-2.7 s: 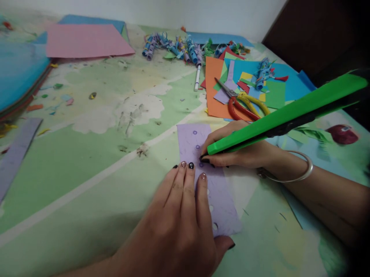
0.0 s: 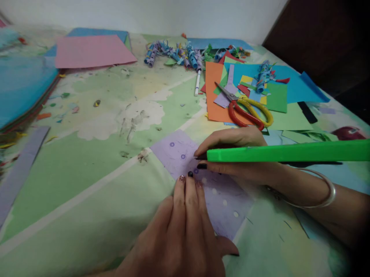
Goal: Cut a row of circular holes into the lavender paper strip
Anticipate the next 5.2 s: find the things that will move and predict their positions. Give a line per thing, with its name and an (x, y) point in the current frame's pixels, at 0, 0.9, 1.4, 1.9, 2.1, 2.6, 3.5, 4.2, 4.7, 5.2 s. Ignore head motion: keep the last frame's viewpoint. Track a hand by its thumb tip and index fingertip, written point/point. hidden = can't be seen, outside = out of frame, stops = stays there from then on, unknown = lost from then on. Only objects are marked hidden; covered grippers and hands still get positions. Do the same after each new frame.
lavender paper strip with holes: (203, 182) (201, 179) (201, 178) (201, 178) (202, 178) (202, 178) (201, 178) (202, 178) (202, 178) (203, 173)
green utility knife: (289, 153) (277, 130) (279, 127) (280, 133) (280, 128) (276, 129) (270, 131) (273, 133) (275, 134) (281, 119)
left hand: (236, 246)/(204, 193) (227, 227)/(203, 187) (229, 227)/(204, 183) (227, 227)/(204, 184) (226, 231)/(203, 185) (228, 229)/(205, 184) (227, 231)/(203, 184) (230, 233)/(202, 184) (234, 238)/(202, 183) (232, 242)/(214, 193)
right hand: (201, 164)/(197, 159) (200, 167)/(203, 169) (198, 166)/(200, 166) (197, 166)/(199, 166) (198, 166)/(201, 166) (199, 165)/(202, 166) (199, 166)/(205, 167) (198, 166)/(203, 168) (199, 164)/(203, 167) (200, 161)/(200, 163)

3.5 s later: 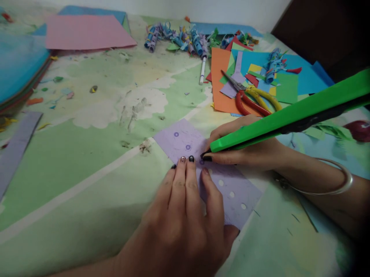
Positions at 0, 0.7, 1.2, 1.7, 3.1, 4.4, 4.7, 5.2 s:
lavender paper strip with holes: (208, 170) (208, 170) (209, 170) (209, 165) (207, 164) (208, 164) (208, 164) (209, 161)
green utility knife: (291, 118) (293, 121) (295, 122) (303, 105) (299, 109) (295, 115) (296, 114) (303, 112)
left hand: (235, 224)/(210, 176) (239, 226)/(209, 176) (243, 231)/(209, 175) (240, 235)/(222, 186) (235, 221)/(215, 174) (234, 218)/(216, 172) (235, 220)/(215, 174) (211, 192)/(213, 175)

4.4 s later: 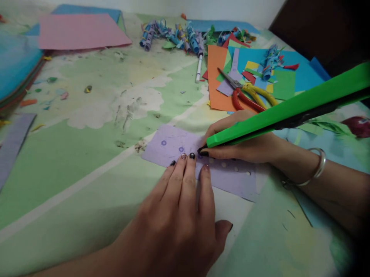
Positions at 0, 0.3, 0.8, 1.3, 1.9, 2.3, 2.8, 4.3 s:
green utility knife: (288, 112) (289, 110) (297, 109) (291, 106) (285, 116) (285, 116) (284, 114) (282, 115)
left hand: (229, 216)/(211, 171) (229, 218)/(210, 173) (206, 190)/(208, 174) (207, 188)/(207, 165) stops

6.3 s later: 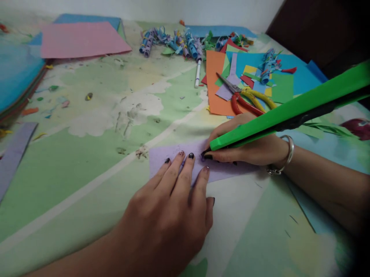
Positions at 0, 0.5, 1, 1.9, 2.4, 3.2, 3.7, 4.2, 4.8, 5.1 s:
lavender paper strip with holes: (203, 162) (203, 161) (199, 164) stops
green utility knife: (290, 114) (296, 113) (296, 109) (294, 113) (291, 113) (301, 127) (288, 125) (289, 125) (287, 131) (288, 132)
left hand: (212, 195)/(212, 171) (210, 196)/(211, 171) (210, 200)/(210, 170) (210, 203)/(209, 170) (213, 203)/(211, 169) (213, 206)/(210, 171) stops
right hand: (207, 155)/(215, 158) (206, 156)/(209, 157) (207, 158)/(207, 156) (207, 156)/(212, 157) (206, 155)/(211, 158) (206, 156)/(208, 158) (207, 154)/(210, 158) stops

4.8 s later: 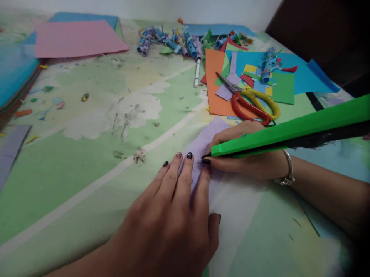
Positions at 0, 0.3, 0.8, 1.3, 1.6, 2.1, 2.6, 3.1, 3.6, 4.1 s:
green utility knife: (291, 132) (291, 133) (290, 128) (291, 127) (290, 129) (291, 126) (290, 136) (290, 133) (292, 131) (296, 125)
right hand: (206, 157)/(211, 161) (205, 157)/(213, 162) (207, 157)/(215, 163) (204, 155)/(216, 164) (206, 156)/(216, 163) (209, 154)/(217, 162) (208, 156)/(215, 162) (208, 156)/(216, 163) (207, 156)/(216, 162) (208, 155)/(220, 163)

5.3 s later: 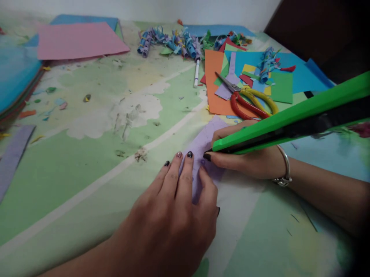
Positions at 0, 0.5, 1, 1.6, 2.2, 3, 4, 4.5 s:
lavender paper strip with holes: (198, 166) (200, 165) (199, 124) (251, 71) hidden hidden hidden hidden
green utility knife: (291, 119) (305, 106) (339, 178) hidden hidden hidden hidden hidden
left hand: (212, 205)/(210, 172) (213, 203)/(208, 173) (148, 145)/(155, 135) (218, 135)/(216, 104) unknown
right hand: (208, 153)/(221, 162) (209, 145)/(222, 153) (242, 116)/(245, 103) (285, 109)/(247, 90) unknown

